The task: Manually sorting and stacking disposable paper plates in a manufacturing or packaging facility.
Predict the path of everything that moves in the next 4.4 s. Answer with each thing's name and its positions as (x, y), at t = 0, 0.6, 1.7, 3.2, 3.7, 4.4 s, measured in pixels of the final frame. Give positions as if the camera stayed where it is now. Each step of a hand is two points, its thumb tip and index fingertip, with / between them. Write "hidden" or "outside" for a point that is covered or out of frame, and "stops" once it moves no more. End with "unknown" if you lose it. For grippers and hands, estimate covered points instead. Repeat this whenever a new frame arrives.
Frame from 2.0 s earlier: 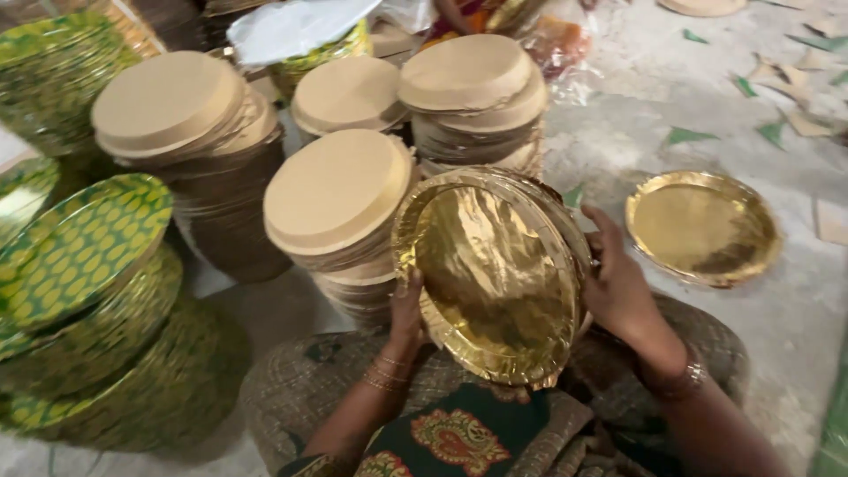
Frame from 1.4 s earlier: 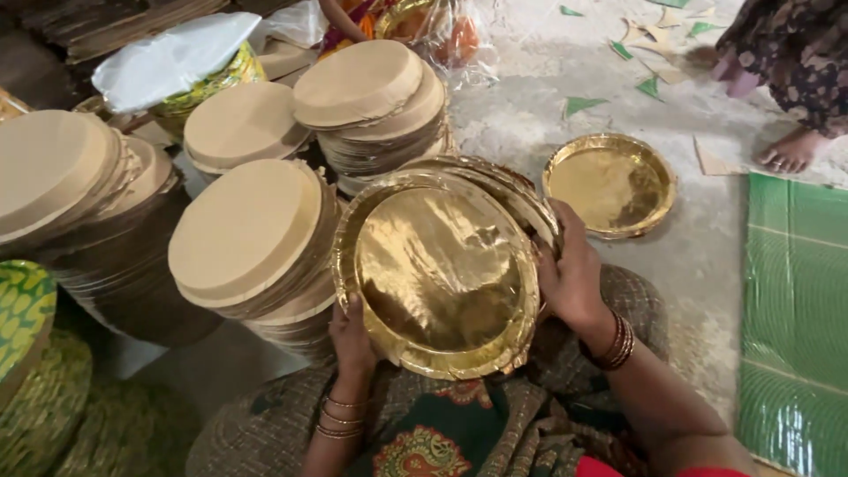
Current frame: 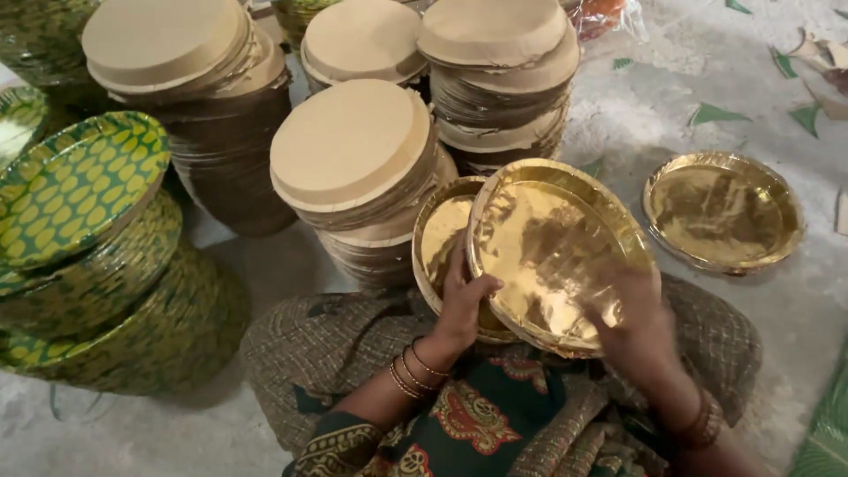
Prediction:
left hand: (494, 282)/(478, 229) (490, 276)/(484, 236) (497, 274)/(481, 226) (508, 280)/(489, 226) (511, 285)/(490, 230) (511, 288)/(492, 234)
right hand: (583, 304)/(600, 273) (502, 309)/(511, 289) (518, 286)/(512, 292) (520, 271)/(511, 285) (523, 270)/(513, 275) (526, 272)/(516, 286)

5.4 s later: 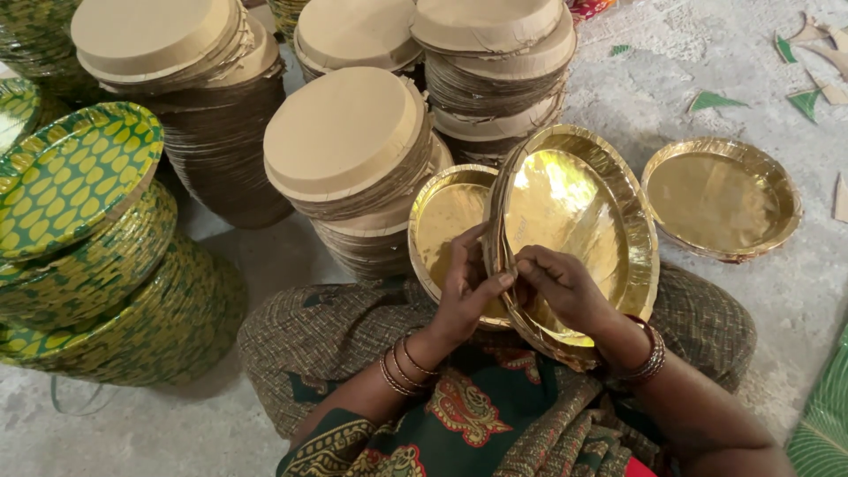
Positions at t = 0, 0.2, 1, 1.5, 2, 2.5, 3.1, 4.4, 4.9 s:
small stack of gold paper plates: (572, 244) (567, 248) (570, 251) (554, 251) (570, 244) (561, 236) (582, 245) (534, 192) (525, 189)
gold foil plate layer with brown paper back: (580, 241) (575, 245) (568, 246) (630, 244) (663, 271) (735, 263) (647, 227) hidden outside
tan paper plate with grey patches: hidden hidden hidden (527, 245) (569, 248) (578, 223) (569, 232) (620, 278) (601, 276)
left hand: (509, 277)/(489, 224) (511, 267)/(486, 228) (494, 273)/(475, 228) (470, 275)/(452, 226) (489, 272)/(475, 213) (484, 265)/(472, 211) (552, 312)/(502, 226) (508, 294)/(472, 222) (498, 283)/(465, 212)
right hand: (522, 266)/(520, 280) (518, 273)/(516, 281) (537, 263)/(534, 266) outside (744, 280)/(719, 278) outside/(830, 265) (644, 217)/(636, 216) unknown

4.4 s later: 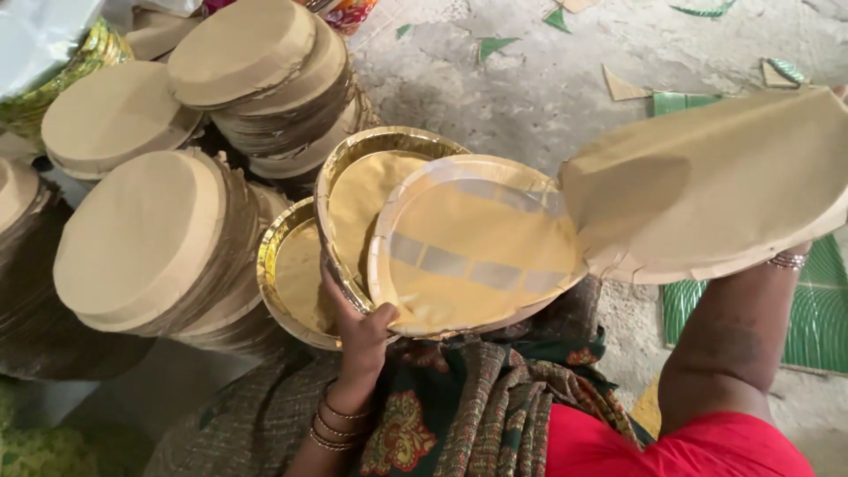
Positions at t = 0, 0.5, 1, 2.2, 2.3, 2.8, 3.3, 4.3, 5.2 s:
small stack of gold paper plates: (371, 205) (359, 207) (342, 207) (375, 200) (372, 195) (429, 234) (480, 217) (520, 261) (547, 139)
tan paper plate with grey patches: (477, 246) (462, 252) (445, 245) (481, 258) (483, 254) (674, 66) hidden hidden hidden
left hand: (391, 308)/(329, 257) (376, 303)/(316, 252) (362, 303)/(307, 257) (393, 319)/(335, 271) (394, 319)/(337, 271) (339, 307)/(319, 277) (352, 262)/(343, 229) (427, 289)/(403, 269) (393, 301)/(372, 269)

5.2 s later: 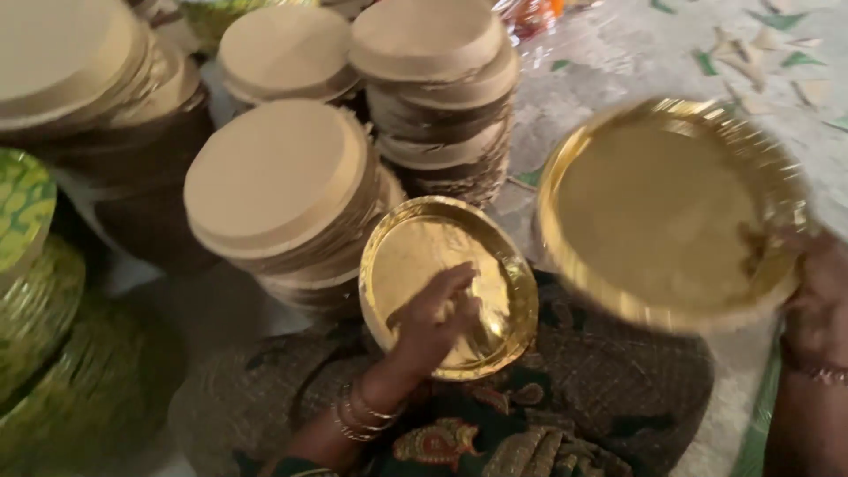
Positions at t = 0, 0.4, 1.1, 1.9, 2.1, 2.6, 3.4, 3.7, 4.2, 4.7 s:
small stack of gold paper plates: (673, 212) (632, 90) (595, 136) stops
small stack of gold paper plates: (448, 286) (448, 285) (450, 204) (440, 298) (433, 306) (244, 207) (270, 171) (270, 182) hidden hidden
thick stack of brown-backed gold plates: (281, 183) (281, 183) (281, 183) (281, 183) (281, 183) (281, 183) (281, 183) (294, 217) (220, 217) (415, 231)
left hand: (476, 304)/(467, 266) (377, 310)/(353, 286) (390, 296)/(377, 250) (419, 265)/(459, 265) (398, 262)/(425, 247) (196, 199)/(195, 182) (213, 175)/(236, 170) (218, 188)/(239, 181) (205, 253)/(190, 232) (425, 342)/(363, 338)
right hand: (786, 227)/(772, 219) (645, 144)/(638, 151) (604, 137)/(597, 118) (547, 163)/(553, 140) (555, 180)/(557, 138) (436, 106)/(422, 71) (369, 114)/(370, 134) (366, 128)/(373, 144) (356, 135)/(355, 116) (514, 77)/(471, 66)

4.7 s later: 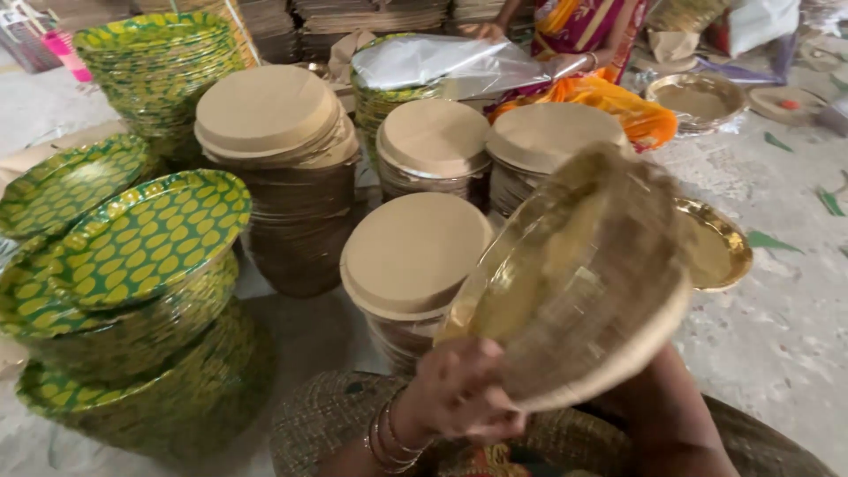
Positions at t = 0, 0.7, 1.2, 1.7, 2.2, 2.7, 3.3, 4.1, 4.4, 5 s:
thick stack of brown-backed gold plates: (567, 281) (744, 296) (731, 411) (609, 360) (612, 299) (609, 299) (623, 300) (627, 299) (617, 294) (619, 299)
left hand: (525, 391)/(491, 369) (523, 288)/(559, 276) (540, 352)/(553, 368) (549, 361)/(562, 360) (549, 359)/(559, 346) (529, 355)/(544, 356) (513, 345)/(530, 346) (549, 332)/(567, 331) (537, 339)/(555, 337) (527, 348)/(545, 347)
right hand: (619, 173)/(577, 159) outside/(796, 223) (749, 273)/(666, 290) (771, 238)/(698, 219) (638, 338)/(652, 284) (635, 336)/(655, 289) (623, 337)/(645, 312) (618, 338)/(641, 317) (639, 329)/(642, 309) (632, 331)/(643, 306)

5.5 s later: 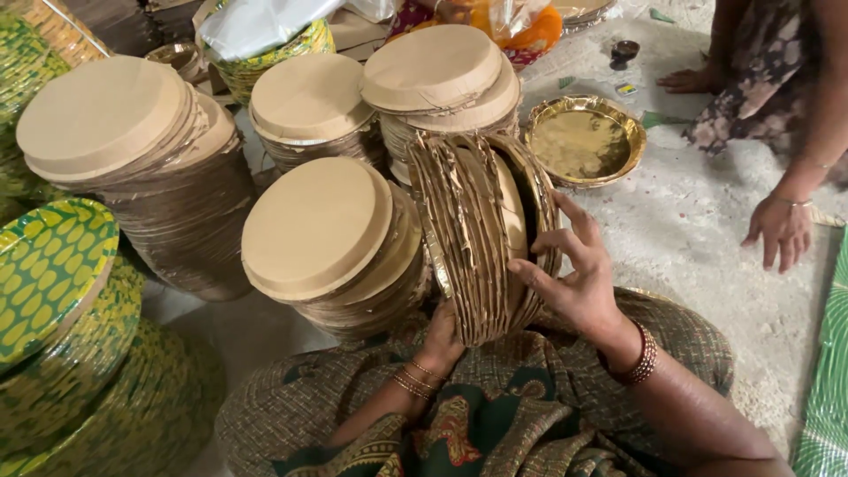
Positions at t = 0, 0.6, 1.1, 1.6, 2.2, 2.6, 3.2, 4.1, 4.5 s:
thick stack of brown-backed gold plates: (482, 236) (481, 237) (491, 237) (501, 232) (490, 278) (485, 291) (492, 290) (526, 285) (526, 285)
small stack of gold paper plates: hidden hidden hidden hidden (518, 220) (524, 203) (778, 117) (441, 262) (451, 264)
left hand: (464, 293)/(479, 288) (465, 294)/(479, 282) (458, 285)/(475, 278) (452, 274)/(452, 261) (451, 279)/(467, 272) (446, 274)/(467, 263) (422, 312)/(406, 307) (438, 339)/(376, 276) (473, 366)/(412, 289)
right hand: (515, 267)/(536, 252) (540, 257)/(531, 219) (553, 240)/(559, 230) (579, 226)/(601, 177) (572, 260)/(594, 216) (609, 245)/(647, 229) outside (466, 296)/(469, 263) (438, 327)/(434, 306)

